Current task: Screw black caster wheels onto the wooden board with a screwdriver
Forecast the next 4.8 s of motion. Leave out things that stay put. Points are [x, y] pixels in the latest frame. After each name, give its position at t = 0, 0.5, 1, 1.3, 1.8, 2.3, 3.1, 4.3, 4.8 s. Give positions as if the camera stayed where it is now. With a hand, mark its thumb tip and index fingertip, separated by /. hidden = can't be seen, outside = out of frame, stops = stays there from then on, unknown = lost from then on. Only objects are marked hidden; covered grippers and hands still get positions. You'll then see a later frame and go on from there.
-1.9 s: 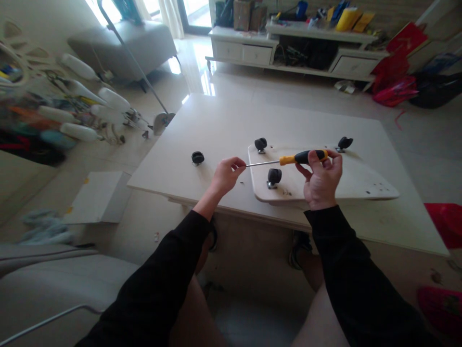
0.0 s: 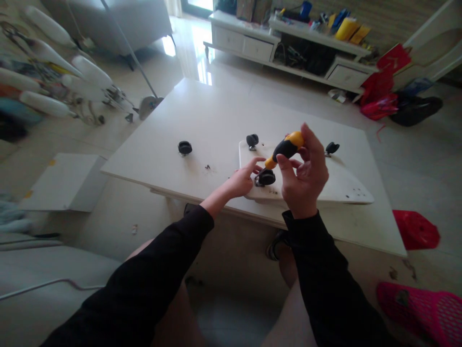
yellow and black screwdriver: [282, 152] [278, 149] [273, 147] [276, 143] [275, 137] [273, 138] [278, 142] stops
left hand: [249, 183]/[266, 161] [252, 183]/[269, 161] [254, 182]/[269, 159] [251, 181]/[268, 161] [263, 167]/[264, 166] stops
right hand: [277, 157]/[299, 127] [272, 152]/[292, 120] [267, 150]/[285, 119] [270, 145]/[290, 116] [266, 141]/[278, 114] [269, 140]/[276, 114] [266, 139]/[284, 123] [265, 140]/[278, 128] [267, 141]/[281, 127]

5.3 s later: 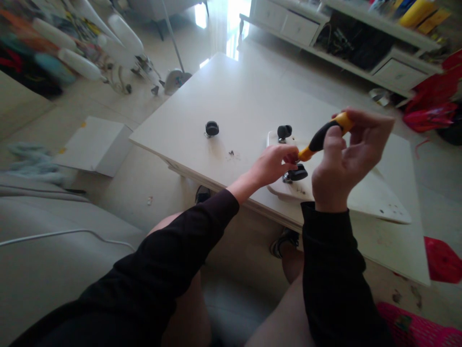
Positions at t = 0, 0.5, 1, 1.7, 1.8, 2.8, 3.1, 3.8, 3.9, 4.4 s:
right hand: [328, 135]/[343, 117] [328, 137]/[344, 119] [329, 138]/[348, 120] [331, 134]/[340, 117] [332, 135]/[337, 116] [335, 134]/[347, 107] [319, 137]/[346, 113] [325, 136]/[350, 115] [329, 136]/[351, 112] [314, 136]/[346, 119]

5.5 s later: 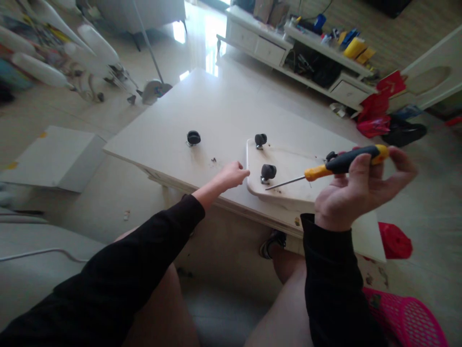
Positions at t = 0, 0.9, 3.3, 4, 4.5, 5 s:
yellow and black screwdriver: [332, 168] [351, 232] [294, 281] [293, 276] hidden hidden
left hand: [249, 174]/[247, 171] [245, 167]/[237, 157] [250, 284]/[252, 281] [270, 289]/[274, 287] [262, 271]/[254, 275] [216, 278]/[214, 257]
right hand: [365, 155]/[394, 155] [369, 217]/[372, 221] [304, 278]/[297, 264] [293, 282]/[287, 261] unknown

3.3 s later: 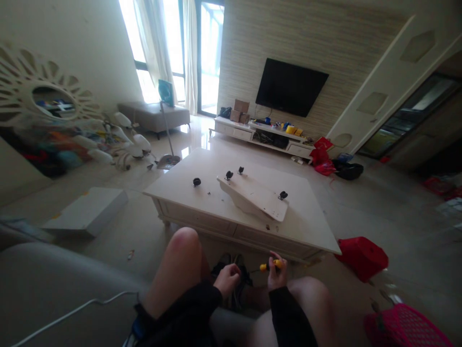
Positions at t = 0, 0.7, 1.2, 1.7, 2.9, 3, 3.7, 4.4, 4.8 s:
yellow and black screwdriver: [269, 266] [264, 258] hidden hidden [247, 261] stops
left hand: [239, 280]/[240, 277] [251, 273]/[255, 273] [245, 263]/[241, 271] [212, 267]/[210, 258] [246, 270]/[242, 260] [225, 305]/[229, 291] outside outside outside
right hand: [271, 257]/[271, 257] [262, 256]/[261, 252] unknown

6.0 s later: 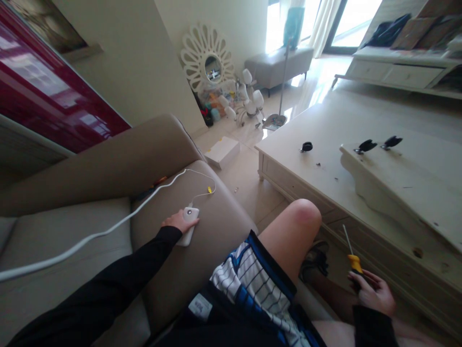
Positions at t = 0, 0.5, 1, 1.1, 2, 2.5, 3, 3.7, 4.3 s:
yellow and black screwdriver: [355, 264] [357, 266] [361, 262] [367, 264] [401, 189] [376, 179] [372, 178] [382, 177] [388, 177]
left hand: [198, 219]/[183, 214] [198, 219]/[189, 204] [198, 217]/[185, 204] [199, 216]/[185, 202] [368, 162]/[375, 160] [302, 153]/[300, 150] [302, 158]/[302, 156] [304, 156]/[302, 154] [305, 160]/[304, 151]
right hand: [347, 268]/[361, 271] [348, 270]/[363, 274] [354, 267]/[369, 272] [359, 268]/[375, 274] [394, 187]/[407, 186] [371, 178]/[379, 179] [368, 177]/[376, 178] [376, 176]/[384, 177] [382, 173]/[392, 175]

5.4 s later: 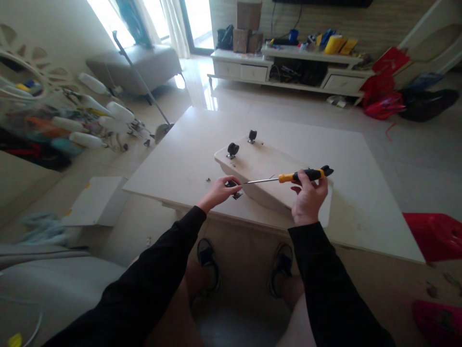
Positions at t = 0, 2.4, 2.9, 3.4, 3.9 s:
yellow and black screwdriver: [292, 177] [321, 216] [335, 209] [339, 208] [342, 206]
black caster wheel: [232, 187] [265, 186] [280, 198] [291, 207] [291, 206]
left hand: [243, 187]/[240, 187] [274, 188]/[267, 187] [277, 205]/[282, 197] [286, 213]/[293, 208] [287, 215]/[296, 205]
right hand: [299, 169]/[310, 173] [339, 203]/[331, 212] [355, 199]/[344, 205] [364, 196]/[350, 201] [367, 195]/[354, 200]

